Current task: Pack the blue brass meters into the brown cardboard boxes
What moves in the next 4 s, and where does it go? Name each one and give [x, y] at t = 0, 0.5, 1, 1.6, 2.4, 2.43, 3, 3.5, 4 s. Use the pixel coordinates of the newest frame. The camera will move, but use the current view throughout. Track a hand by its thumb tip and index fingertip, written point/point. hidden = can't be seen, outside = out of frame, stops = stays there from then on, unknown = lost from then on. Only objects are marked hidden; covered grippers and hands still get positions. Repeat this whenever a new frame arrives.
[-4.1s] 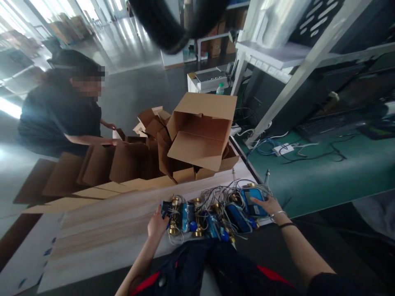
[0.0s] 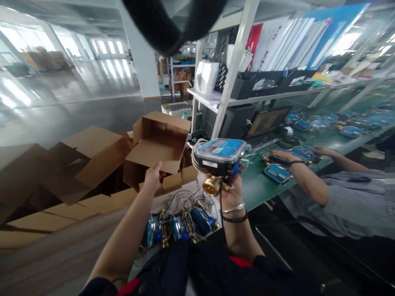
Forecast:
blue brass meter: [220, 158] [172, 165] [106, 174] outside outside outside outside stops
brown cardboard box: [159, 142] [112, 211] outside outside outside outside [46, 295] [52, 294] [55, 288]

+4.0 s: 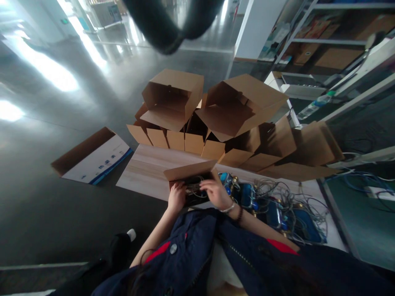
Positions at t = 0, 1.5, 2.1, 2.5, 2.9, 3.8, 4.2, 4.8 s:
brown cardboard box: [192, 183] [191, 191] [191, 193] [189, 194] [189, 191] [192, 172] [192, 172] [178, 171]
brown cardboard box: [310, 151] [310, 151] [310, 151] [310, 151] [310, 151] [305, 151] [364, 167] hidden
left hand: [184, 190]/[188, 188] [187, 201]/[189, 187] [186, 211]/[186, 196] [200, 202]/[201, 187] [200, 197]/[204, 187] [221, 184]/[217, 175] [223, 189]/[221, 179] [177, 175]/[171, 167]
right hand: [208, 185]/[200, 186] [207, 200]/[193, 185] [208, 209]/[195, 189] [203, 195]/[197, 183] [203, 190]/[198, 180] [327, 170]/[326, 161] outside/[381, 175] unknown

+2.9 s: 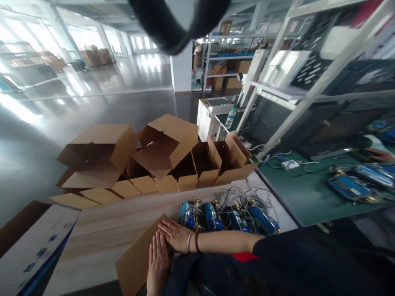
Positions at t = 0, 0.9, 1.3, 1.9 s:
brown cardboard box: [142, 257] [142, 229] [142, 229] [125, 236]
brown cardboard box: [235, 158] [237, 158] [267, 160] hidden
left hand: [164, 251]/[162, 238] [183, 221]/[178, 211] [187, 226]/[183, 215] [130, 239]/[121, 231]
right hand: [164, 241]/[157, 230] [252, 168]/[249, 162] [277, 164]/[272, 165] unknown

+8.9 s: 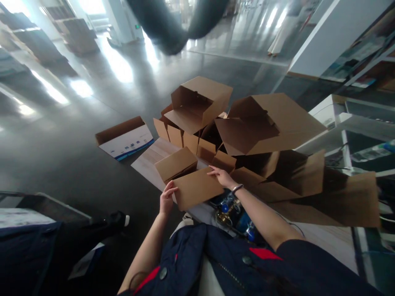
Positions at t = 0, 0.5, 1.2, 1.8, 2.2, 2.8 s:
brown cardboard box: [197, 186] [192, 187] [192, 185] [177, 168] [166, 157] [166, 157]
brown cardboard box: [267, 124] [267, 124] [267, 124] [267, 124] [279, 122] [200, 177]
left hand: [174, 189]/[178, 189] [189, 198]/[188, 180] [188, 202]/[187, 186] [185, 170]/[181, 160] [175, 160]/[170, 151] [163, 200]/[161, 192]
right hand: [210, 174]/[207, 175] [205, 196]/[192, 176] [202, 198]/[201, 177] [232, 161]/[225, 146] [288, 143]/[281, 149] [189, 214]/[192, 213]

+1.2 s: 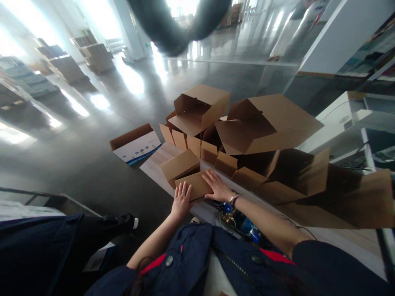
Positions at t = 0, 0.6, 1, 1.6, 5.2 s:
brown cardboard box: [195, 186] [181, 170] [171, 160] stops
brown cardboard box: [265, 124] [265, 124] [275, 122] [201, 177] [193, 179]
left hand: [192, 203]/[191, 187] [189, 172]/[186, 163] [180, 162]/[175, 155] [168, 199]/[166, 192] [183, 185]/[166, 175]
right hand: [205, 199]/[205, 178] [230, 160]/[222, 146] [281, 141]/[277, 148] [190, 210]/[193, 211] unknown

